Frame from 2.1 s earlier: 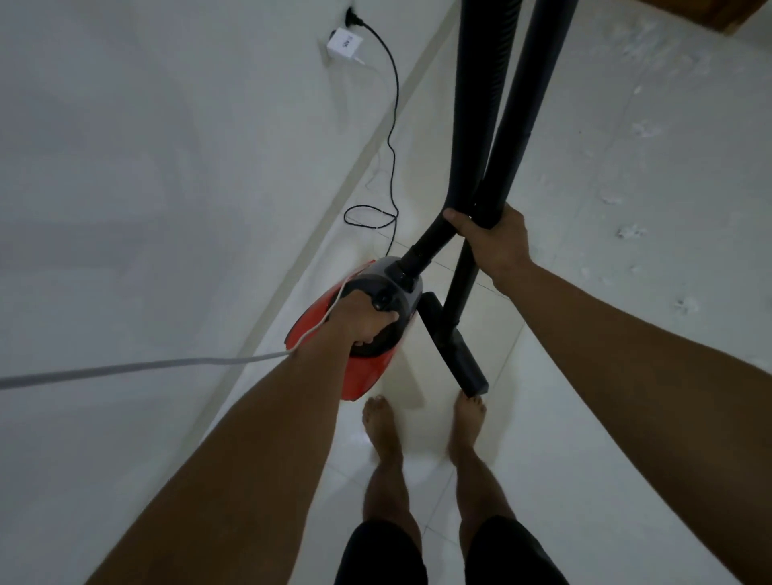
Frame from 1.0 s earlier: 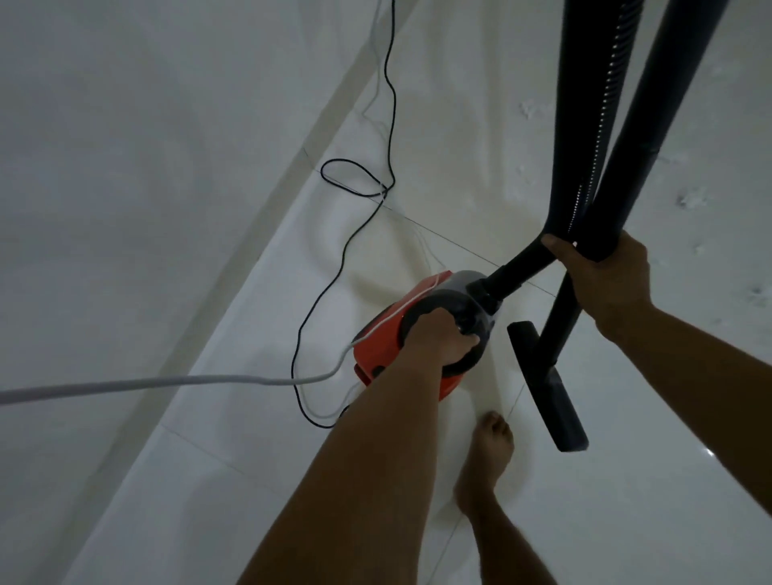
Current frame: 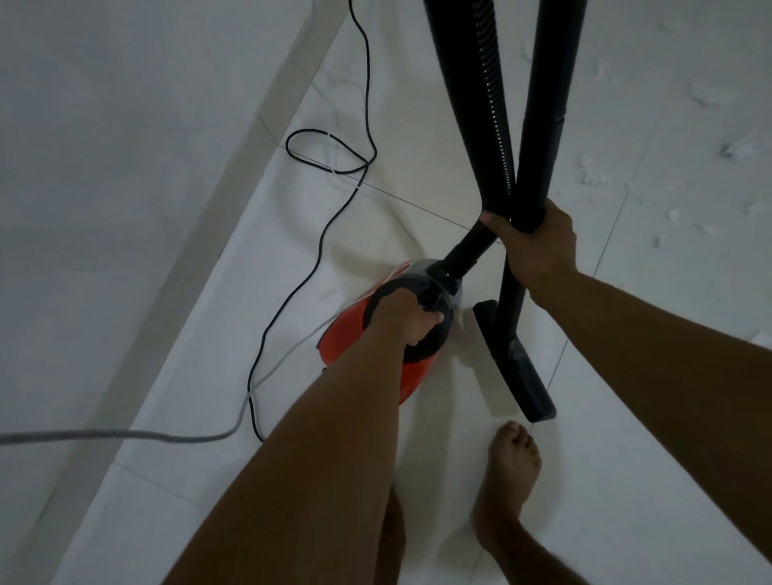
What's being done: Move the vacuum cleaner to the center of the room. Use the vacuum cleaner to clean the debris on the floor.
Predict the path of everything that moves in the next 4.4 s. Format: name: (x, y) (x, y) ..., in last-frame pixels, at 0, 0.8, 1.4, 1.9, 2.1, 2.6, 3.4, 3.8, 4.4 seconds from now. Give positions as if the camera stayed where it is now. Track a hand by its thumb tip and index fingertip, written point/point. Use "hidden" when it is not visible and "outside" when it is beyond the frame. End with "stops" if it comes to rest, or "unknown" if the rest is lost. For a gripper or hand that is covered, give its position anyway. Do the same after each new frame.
red and black vacuum cleaner body: (391, 326) (393, 342) (403, 369) stops
black vacuum wand with floor nozzle and hose: (528, 207) (568, 215) (547, 245) (540, 226) (532, 224) (561, 220) hidden hidden hidden
left hand: (438, 314)/(419, 313) (405, 355)/(389, 299) (361, 387)/(392, 307) (368, 360)/(407, 334) (365, 365)/(384, 303) (491, 272)/(459, 174) outside/(729, 57) (659, 254)/(618, 75) unknown
right hand: (486, 212)/(509, 201) (523, 215)/(540, 214) (515, 259)/(520, 226) (502, 244)/(522, 199) (495, 242)/(512, 202) (514, 246)/(542, 198) unknown

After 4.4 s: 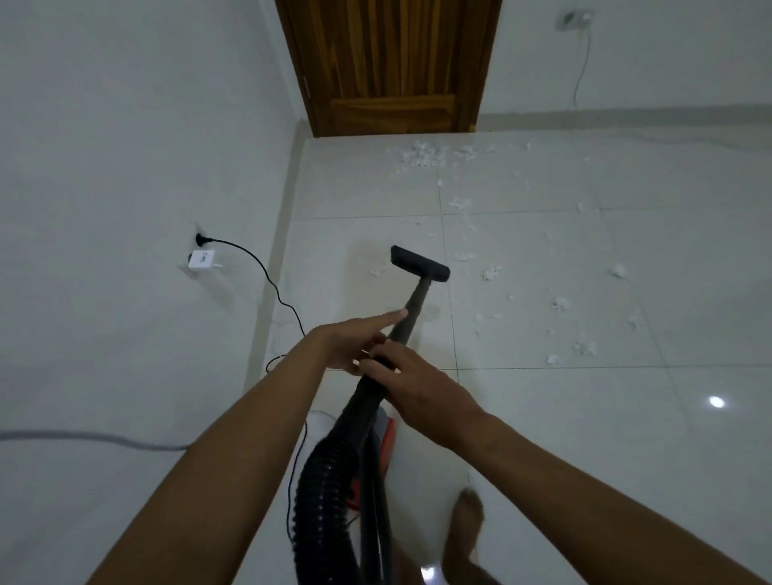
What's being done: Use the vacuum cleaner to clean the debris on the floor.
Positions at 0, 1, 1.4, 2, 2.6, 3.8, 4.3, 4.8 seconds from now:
black vacuum wand with floor nozzle and hose: (392, 344) (423, 296) (374, 298) (376, 346) (377, 367) (385, 395) (384, 406) (380, 417)
left hand: (410, 315)/(400, 356) (436, 290)/(428, 300) (389, 299)/(387, 299) (390, 353)/(388, 347) (397, 371)/(379, 346) (400, 404)/(394, 381) (401, 416)/(398, 398) (393, 416)/(378, 388)
right hand: (385, 388)/(361, 366) (418, 330)/(419, 307) (340, 350)/(361, 321) (343, 400)/(365, 365) (342, 432)/(375, 399) (361, 453)/(382, 410) (358, 462)/(372, 425) (356, 483)/(365, 449)

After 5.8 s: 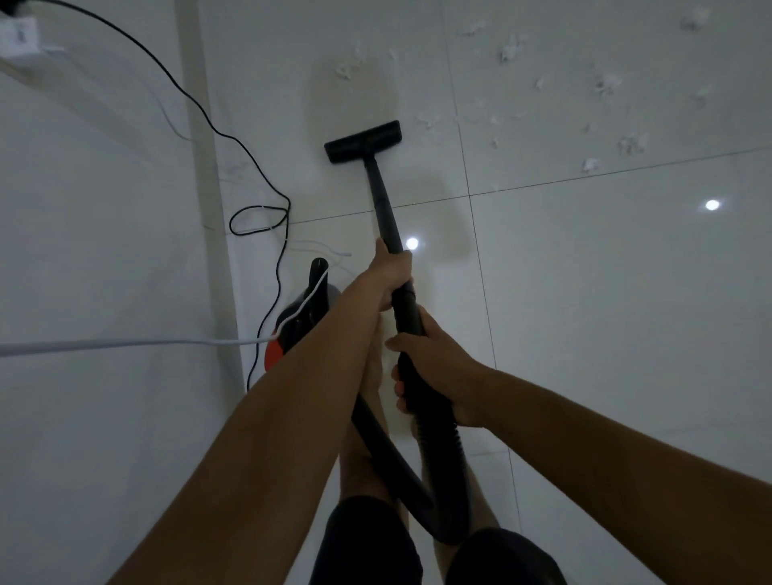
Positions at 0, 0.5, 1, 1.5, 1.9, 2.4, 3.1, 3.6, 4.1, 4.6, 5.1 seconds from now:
black vacuum wand with floor nozzle and hose: (394, 256) (403, 270) (403, 287) (396, 294) (394, 297) (391, 310) (400, 298) (406, 265) (401, 235) (386, 196) (378, 167)
left hand: (410, 258)/(389, 241) (414, 275)/(387, 250) (420, 304)/(388, 281) (408, 304)/(383, 282) (407, 307)/(382, 282) (404, 314)/(380, 290) (415, 317)/(391, 291) (420, 289)/(396, 265) (417, 254)/(391, 231) (402, 225)/(378, 203) (395, 196)/(372, 176)
right hand: (386, 344)/(388, 317) (398, 355)/(409, 313) (403, 391)/(417, 348) (399, 385)/(408, 355) (396, 391)/(403, 358) (400, 403)/(408, 371) (410, 402)/(414, 364) (415, 363)/(420, 333) (411, 321)/(414, 294) (395, 285)/(402, 262) (382, 254)/(392, 233)

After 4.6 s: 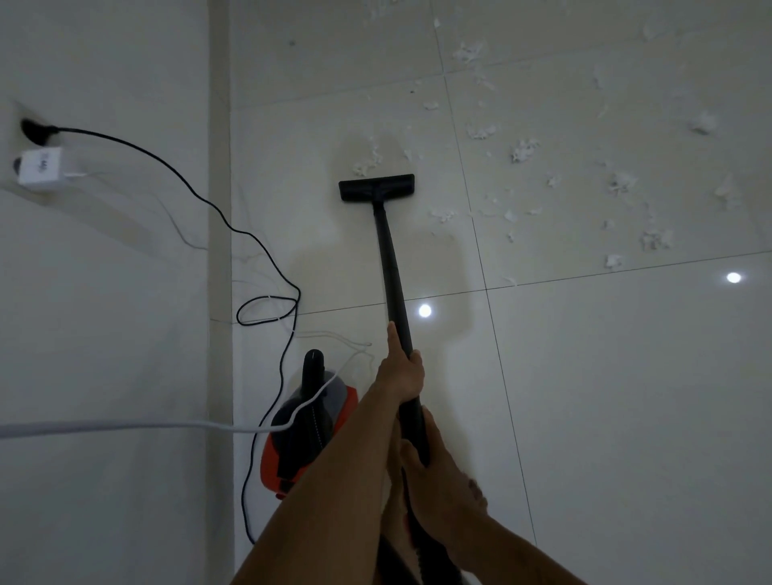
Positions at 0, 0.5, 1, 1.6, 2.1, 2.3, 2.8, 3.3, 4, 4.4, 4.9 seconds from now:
black vacuum wand with floor nozzle and hose: (398, 320) (390, 285) (386, 257) (382, 248) (378, 239) (378, 238) (382, 250) (384, 247) (377, 232) (370, 192) (378, 144)
left hand: (417, 349)/(390, 321) (408, 315)/(384, 290) (403, 286)/(380, 263) (398, 270)/(373, 247) (393, 264)/(371, 246) (395, 259)/(373, 240) (397, 268)/(374, 251) (401, 273)/(374, 253) (395, 260)/(370, 241) (386, 222)/(364, 203) (395, 174)/(371, 159)
right hand: (407, 434)/(416, 399) (393, 391)/(405, 361) (386, 356)/(402, 331) (379, 333)/(390, 308) (373, 329)/(384, 307) (369, 328)/(382, 300) (381, 331)/(390, 308) (377, 344)/(396, 310) (372, 329)/(389, 292) (369, 266)/(382, 242) (377, 214)/(395, 190)

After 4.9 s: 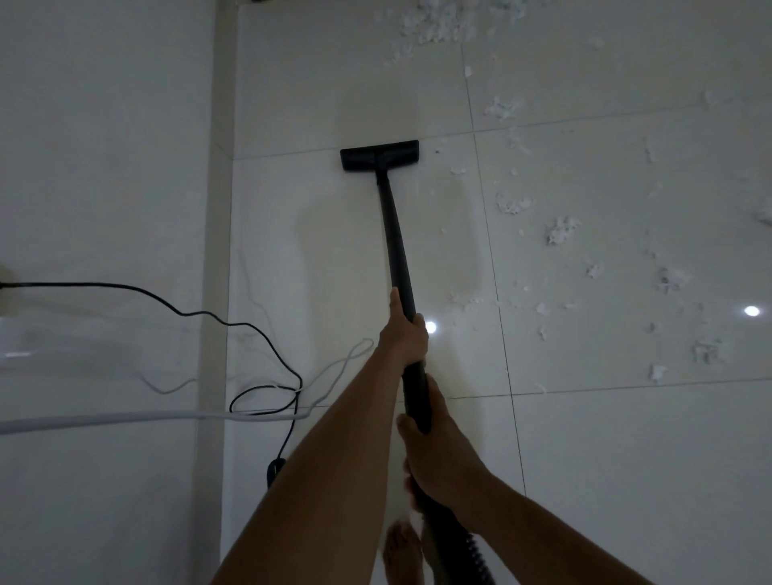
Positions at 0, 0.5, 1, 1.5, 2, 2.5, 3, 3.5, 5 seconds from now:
black vacuum wand with floor nozzle and hose: (403, 289) (404, 242) (378, 180) (363, 144) (375, 142) (404, 139) (380, 87) (357, 58) (349, 17)
left hand: (420, 315)/(391, 287) (422, 270)/(393, 245) (396, 209)/(372, 189) (379, 175)/(357, 155) (393, 178)/(367, 159) (421, 176)/(391, 160) (398, 126)/(371, 114) (377, 102)/(354, 88) (368, 64)/(347, 51)
right hand: (400, 415)/(423, 367) (399, 338)/(417, 306) (371, 263)/(391, 232) (350, 214)/(371, 189) (362, 213)/(384, 189) (402, 207)/(418, 183) (372, 137)/(384, 121) (346, 114)/(367, 94) (334, 63)/(353, 45)

